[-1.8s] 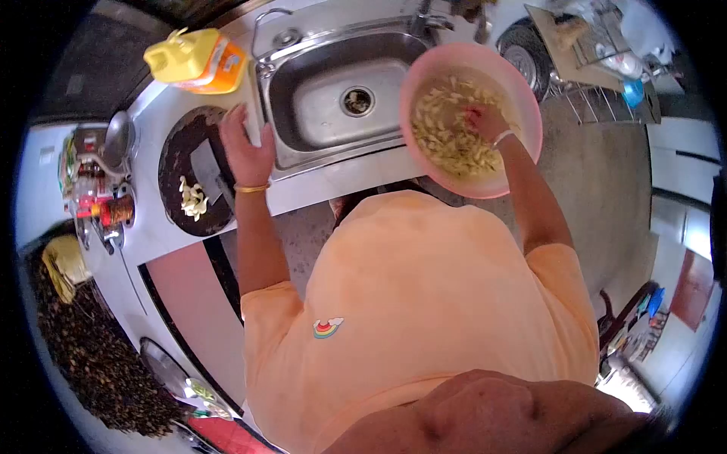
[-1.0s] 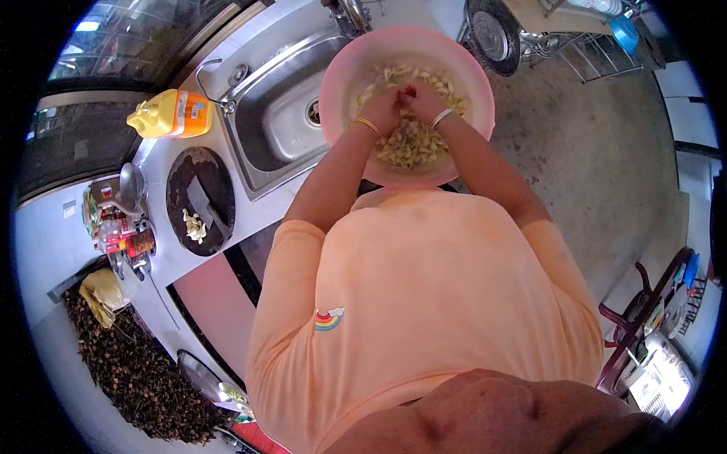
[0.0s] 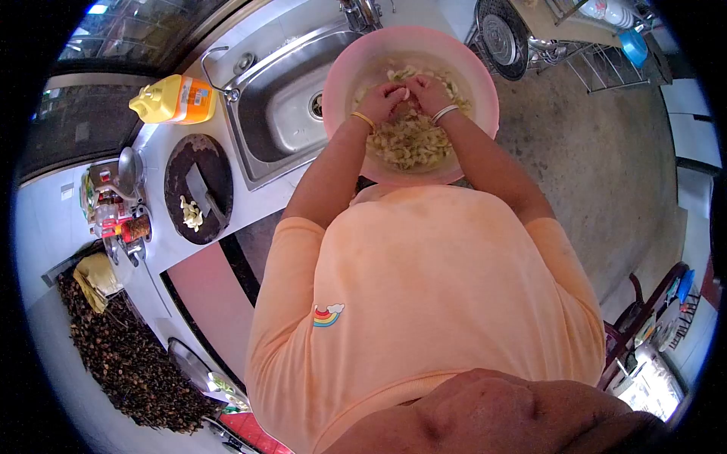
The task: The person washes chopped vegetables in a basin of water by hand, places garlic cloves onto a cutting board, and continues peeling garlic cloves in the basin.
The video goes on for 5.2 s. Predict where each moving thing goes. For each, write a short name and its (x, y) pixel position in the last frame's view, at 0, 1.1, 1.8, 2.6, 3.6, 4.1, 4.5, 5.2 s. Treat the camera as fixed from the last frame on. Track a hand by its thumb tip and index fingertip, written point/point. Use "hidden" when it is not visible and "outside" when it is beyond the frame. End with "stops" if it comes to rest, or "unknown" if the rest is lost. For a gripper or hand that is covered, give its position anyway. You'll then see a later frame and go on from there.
handful of garlic cloves: (406, 93) (377, 108) (388, 97) (366, 103) (371, 106) (376, 111) (383, 103) (382, 106)
left hand: (405, 91)/(404, 91) (366, 84)/(370, 94) (386, 93)/(384, 97) (361, 92)/(367, 92) (368, 89)/(373, 94) (371, 92)/(372, 95) (396, 102)/(394, 101) (378, 95)/(386, 98)
right hand: (406, 81)/(406, 90) (399, 105)/(396, 94) (394, 96)/(389, 93) (405, 124)/(406, 115) (399, 115)/(389, 106) (396, 95)/(396, 89) stops

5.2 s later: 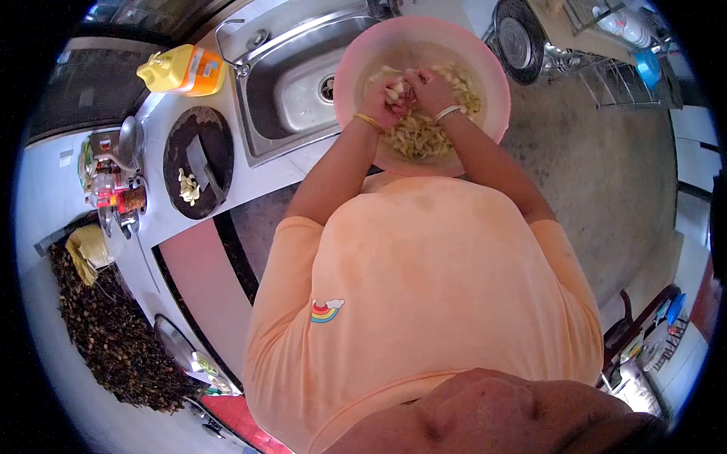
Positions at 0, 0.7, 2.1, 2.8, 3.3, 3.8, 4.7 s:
handful of garlic cloves: (395, 91) (384, 87) (391, 85) (404, 81) (404, 83) (391, 88) (379, 97)
left hand: (393, 80)/(401, 84) (379, 73)/(388, 71) (398, 80)/(394, 77) (407, 86)/(409, 75) (402, 82)/(406, 77) (392, 81)/(393, 72) (381, 74)/(378, 74)
right hand: (409, 77)/(410, 78) (401, 106)/(399, 99) (407, 80)/(408, 84) (414, 78)/(410, 83) (412, 79)/(411, 84) (421, 91)/(424, 90) (405, 106)/(409, 102)

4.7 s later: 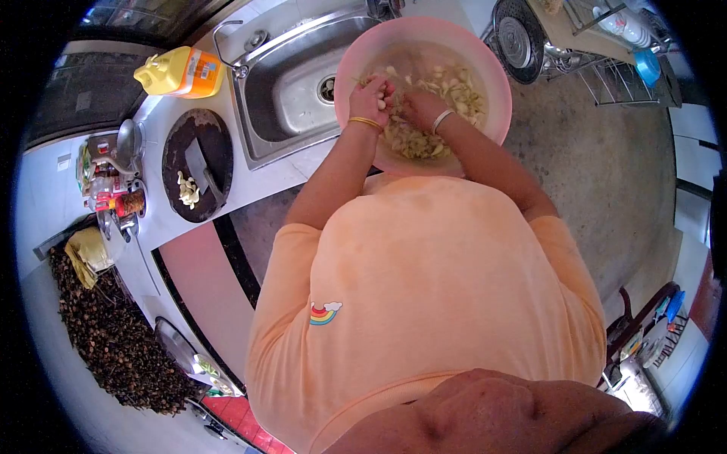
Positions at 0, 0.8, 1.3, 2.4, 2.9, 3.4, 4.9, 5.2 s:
handful of garlic cloves: (381, 100) (375, 91) (376, 94) (174, 220) (175, 182) hidden hidden hidden
left hand: (382, 77)/(379, 76) (373, 74)/(370, 74) (376, 80)/(386, 82) (174, 214)/(177, 214) (176, 181)/(165, 185) (217, 124)/(207, 110) (379, 80)/(388, 80) (382, 81)/(388, 83)
right hand: (406, 108)/(410, 104) (413, 90)/(416, 80) (385, 79)/(386, 78) (403, 93)/(403, 82) (416, 111)/(419, 97) (402, 98)/(405, 94) (449, 59)/(447, 47) (422, 69)/(419, 59)

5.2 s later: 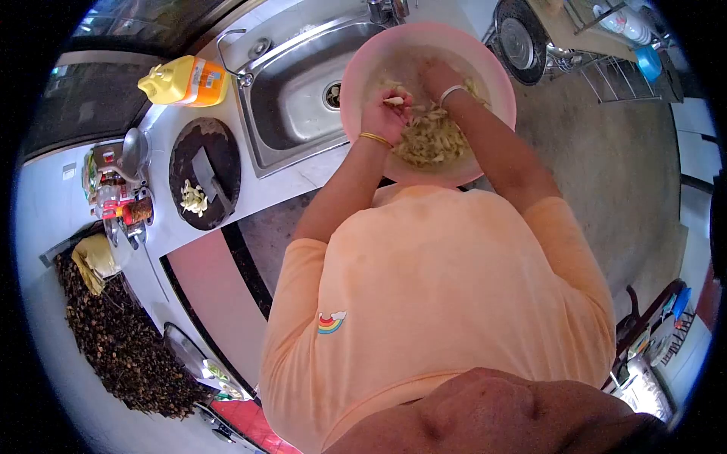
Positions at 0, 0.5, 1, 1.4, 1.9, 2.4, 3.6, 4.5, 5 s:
left hand: (388, 89)/(394, 91) (402, 88)/(404, 90) (403, 91)/(402, 90) (404, 96)/(398, 93) (402, 93)/(397, 91) (404, 96)/(400, 93) (392, 95)/(390, 95) (393, 92)/(396, 95) (399, 93)/(399, 96)
right hand: (427, 75)/(423, 65) (403, 87)/(406, 92) (410, 83)/(404, 88) (414, 96)/(420, 90) (410, 94)/(409, 92) (410, 93)/(407, 89) (411, 101)/(410, 89) (408, 94)/(405, 90) (409, 94)/(413, 97)

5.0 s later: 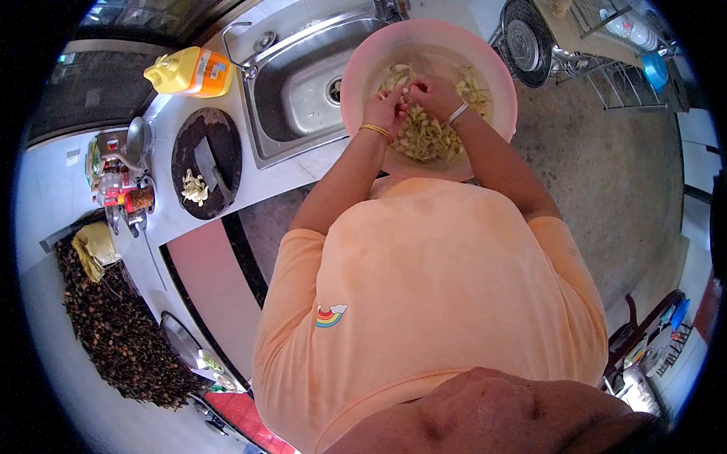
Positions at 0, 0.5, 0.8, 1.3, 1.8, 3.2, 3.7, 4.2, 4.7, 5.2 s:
handful of garlic cloves: (402, 96) (391, 101) (391, 94) (391, 106) (400, 90) hidden (413, 79) (403, 87) (414, 91) (410, 91)
left hand: (400, 88)/(400, 91) (389, 85)/(390, 90) (383, 84)/(386, 85) (385, 81)/(384, 87) (394, 84)/(396, 87) (421, 77)/(419, 76) (416, 69)/(412, 74) (398, 81)/(397, 87) (413, 87)/(409, 91) (407, 83)/(405, 86)
right hand: (409, 89)/(413, 92) (417, 78)/(423, 77) (422, 95)/(419, 84) (414, 95)/(408, 82) (408, 89)/(404, 92) (444, 69)/(447, 67) (418, 75)/(413, 76) (414, 86)/(409, 84) (417, 92)/(416, 88) (417, 90)/(414, 91)

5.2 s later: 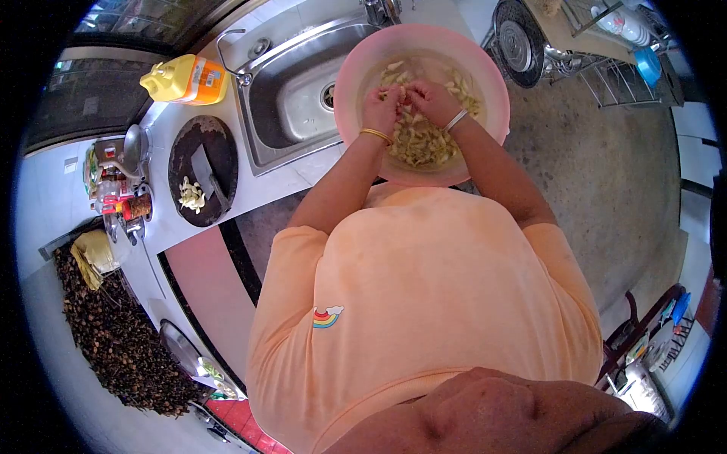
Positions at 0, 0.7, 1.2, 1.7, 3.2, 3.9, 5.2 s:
handful of garlic cloves: (402, 95) (400, 97) (395, 101) (400, 95) (390, 107) hidden (172, 199)
left hand: (398, 87)/(397, 90) (404, 90)/(399, 95) (392, 85)/(392, 89) (400, 90)/(397, 92) (380, 83)/(392, 99) (406, 95)/(401, 86) (189, 184)/(178, 189)
right hand: (408, 94)/(406, 94) (407, 92)/(409, 94) (421, 102)/(426, 98) (409, 95)/(411, 94) (398, 100)/(399, 92) (424, 99)/(426, 82) (405, 86)/(403, 74)

